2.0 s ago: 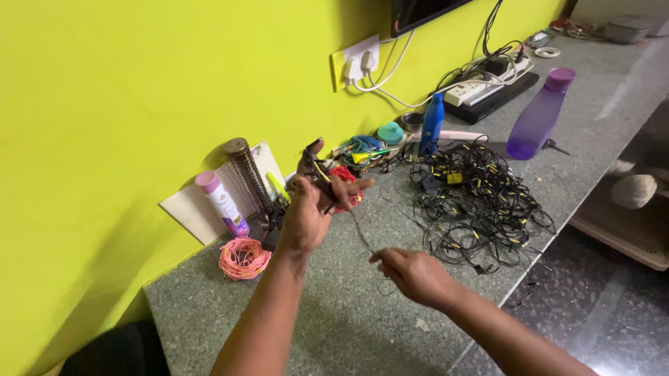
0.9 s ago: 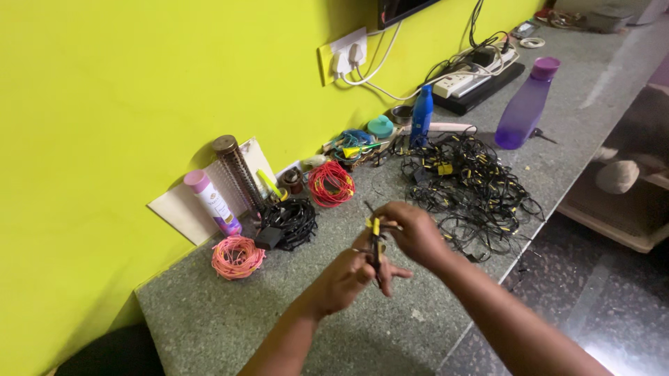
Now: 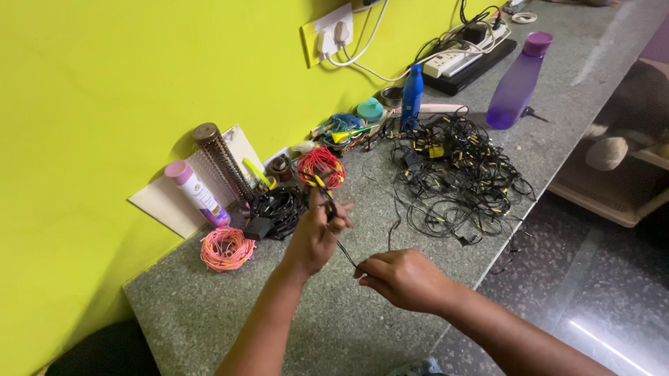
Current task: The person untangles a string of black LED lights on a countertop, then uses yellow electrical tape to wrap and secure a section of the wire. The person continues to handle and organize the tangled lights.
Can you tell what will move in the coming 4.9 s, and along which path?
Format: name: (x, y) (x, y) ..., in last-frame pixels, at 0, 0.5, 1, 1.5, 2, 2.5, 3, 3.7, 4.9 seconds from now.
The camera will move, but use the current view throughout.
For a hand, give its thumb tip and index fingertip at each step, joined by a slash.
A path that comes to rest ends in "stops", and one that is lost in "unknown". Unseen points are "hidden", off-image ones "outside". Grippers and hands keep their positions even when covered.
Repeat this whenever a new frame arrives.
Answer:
black LED string lights with yellow tape: (326, 201) (368, 231) (352, 235) (314, 200) (315, 198) (356, 225) (368, 237) (348, 231) (244, 222)
left hand: (340, 222)/(323, 175) (372, 263)/(383, 218) (332, 247)/(373, 206) (263, 209)/(312, 157) (316, 221)/(317, 172) (373, 254)/(366, 213) (377, 260)/(383, 226) (339, 240)/(361, 207) (220, 241)/(231, 192)
right hand: (360, 285)/(360, 275) (386, 205)/(391, 200) (367, 222)/(367, 225) (368, 258)/(368, 248) (372, 285)/(370, 277) (386, 219)/(387, 212) (379, 208)/(379, 207) (371, 231)/(365, 216) (439, 199)/(441, 192)

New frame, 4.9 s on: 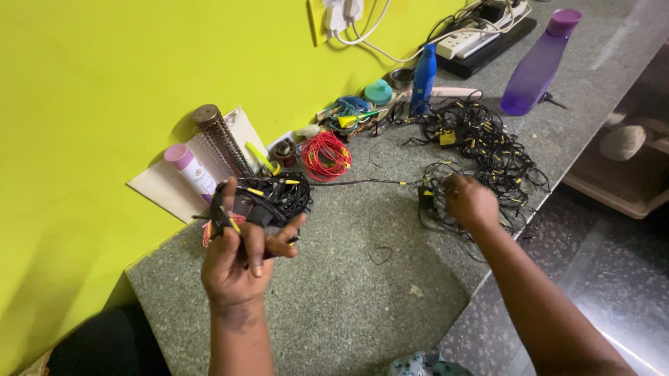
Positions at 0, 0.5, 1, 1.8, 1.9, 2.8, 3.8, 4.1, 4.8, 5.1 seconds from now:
black LED string lights with yellow tape: (247, 211) (200, 231) (253, 218) (296, 185) (315, 190) (365, 231) (316, 202) (345, 214) (369, 246) (368, 250)
left hand: (220, 233)/(233, 180) (168, 253)/(173, 197) (228, 237)/(242, 177) (317, 199)/(307, 168) (328, 209)/(319, 170) (370, 255)/(383, 213) (335, 206)/(349, 208) (368, 231)/(356, 201) (377, 267)/(383, 236) (373, 270)/(389, 245)
right hand: (448, 189)/(450, 182) (520, 112)/(513, 116) (383, 200)/(382, 172) (371, 287)/(364, 274) (371, 275)/(368, 264) (375, 203)/(373, 204) (369, 271)/(359, 259) (382, 241)/(375, 237) (395, 220)/(381, 211) (381, 222)/(373, 217)

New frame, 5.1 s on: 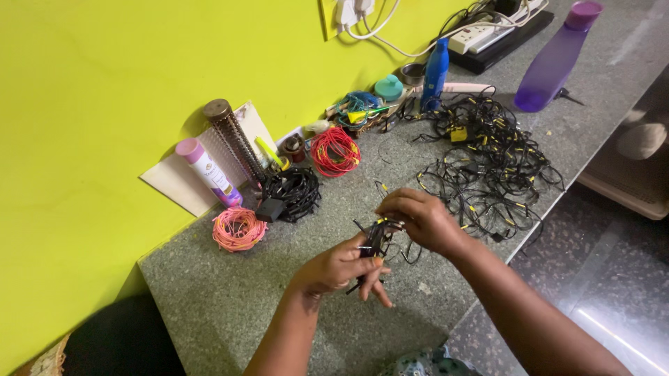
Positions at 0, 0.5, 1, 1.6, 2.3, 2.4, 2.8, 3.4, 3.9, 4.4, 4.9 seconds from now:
black LED string lights with yellow tape: (374, 242) (350, 221) (304, 219) (275, 224) (260, 232) (263, 234) (274, 238) (269, 242) (301, 240) (294, 228) (279, 231)
left hand: (378, 262)/(395, 238) (339, 234)/(360, 198) (287, 232)/(305, 190) (254, 236)/(266, 197) (237, 251)/(248, 201) (241, 253)/(252, 203) (252, 255)/(264, 206) (257, 259)/(274, 209) (306, 260)/(317, 228) (310, 247)/(306, 214) (300, 240)/(295, 228)
right hand: (388, 215)/(380, 210) (398, 230)/(405, 190) (437, 214)/(435, 186) (494, 143)/(502, 138) (516, 69)/(512, 69) (486, 115)/(483, 100) (418, 183)/(416, 173) (351, 246)/(346, 216) (420, 175)/(409, 173) (488, 157)/(472, 156) (535, 140)/(521, 147)

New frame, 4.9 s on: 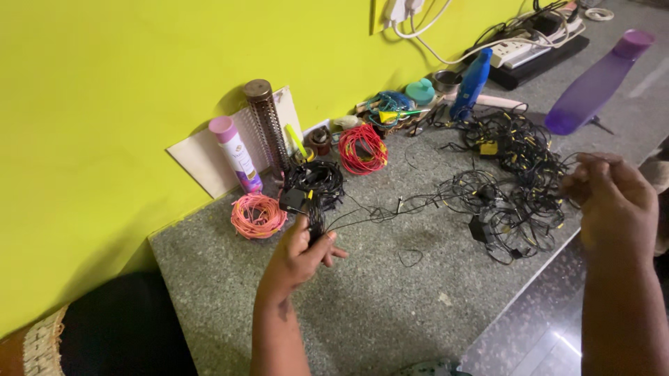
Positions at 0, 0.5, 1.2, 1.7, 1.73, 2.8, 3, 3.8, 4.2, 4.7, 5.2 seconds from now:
black LED string lights with yellow tape: (314, 221) (313, 215) (268, 209) (269, 207) (271, 209) (312, 234) (319, 238) (358, 237) (374, 243) (377, 249) (383, 262)
left hand: (334, 233)/(328, 220) (332, 231)/(331, 208) (288, 221)/(275, 186) (290, 222)/(276, 184) (291, 222)/(279, 184) (315, 256)/(319, 202) (322, 262)/(328, 210) (368, 266)/(368, 240) (377, 271)/(380, 257) (377, 273)/(371, 273) (374, 284)/(392, 277)
right hand: (595, 159)/(579, 164) (489, 210)/(480, 204) (638, 103)/(621, 98) (528, 171)/(522, 156) (524, 172)/(518, 155) (378, 242)/(371, 191) (381, 240)/(370, 209) (507, 133)/(502, 137) (509, 121)/(510, 123) (501, 102)/(497, 109) (475, 112)/(474, 107)

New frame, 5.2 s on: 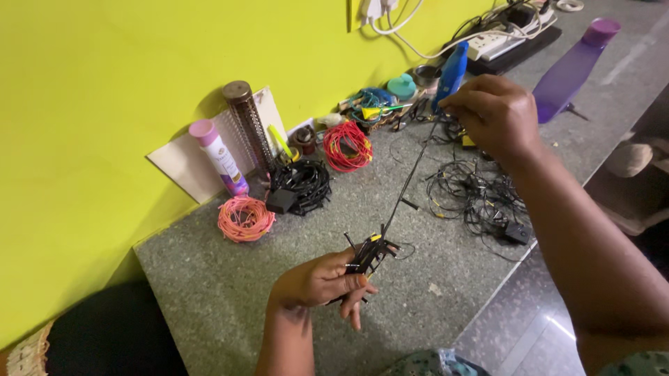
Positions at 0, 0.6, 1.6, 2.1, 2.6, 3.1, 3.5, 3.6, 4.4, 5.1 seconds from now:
black LED string lights with yellow tape: (368, 259) (264, 205) (284, 206) (377, 261) (338, 238) (285, 213) (281, 210) (278, 210) (289, 204) (260, 220)
left hand: (360, 282)/(378, 273) (294, 221)/(273, 195) (306, 236)/(289, 202) (372, 293)/(383, 259) (316, 277)/(342, 211) (260, 227)/(265, 180) (261, 221)/(260, 178) (261, 223)/(258, 179) (318, 210)/(325, 213) (260, 240)/(258, 195)
right hand: (448, 105)/(448, 101) (461, 152)/(454, 143) (504, 124)/(500, 119) (512, 81)/(511, 74) (434, 151)/(433, 145) (408, 227)/(404, 224) (408, 248)/(404, 245) (409, 246)/(405, 242) (409, 248)/(383, 236) (445, 165)/(435, 153)

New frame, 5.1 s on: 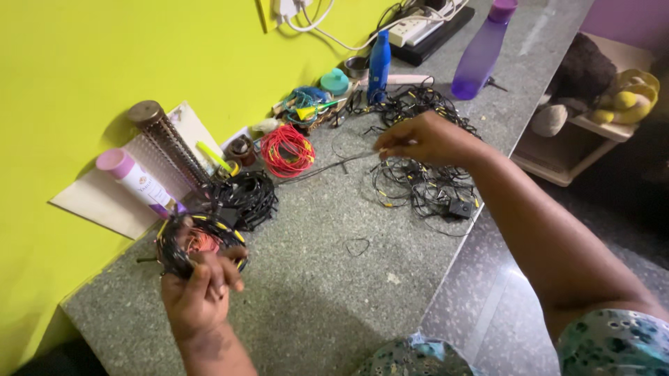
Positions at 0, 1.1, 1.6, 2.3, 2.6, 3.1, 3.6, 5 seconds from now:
black LED string lights with yellow tape: (199, 249) (174, 261) (192, 269) (179, 279) (127, 289) (133, 297) (188, 307) (239, 300)
left hand: (201, 270)/(192, 222) (164, 277)/(169, 258) (199, 273)/(201, 278) (192, 276)/(177, 287) (142, 279)/(129, 294) (147, 288)/(129, 298) (199, 294)/(187, 308) (254, 264)/(240, 280)
right hand: (385, 157)/(375, 147) (515, 5)/(515, 0) (509, 82)/(510, 80) (479, 131)/(482, 126) (456, 145)/(456, 138) (438, 161)/(436, 153) (435, 166)/(433, 159) (243, 169)/(241, 171)

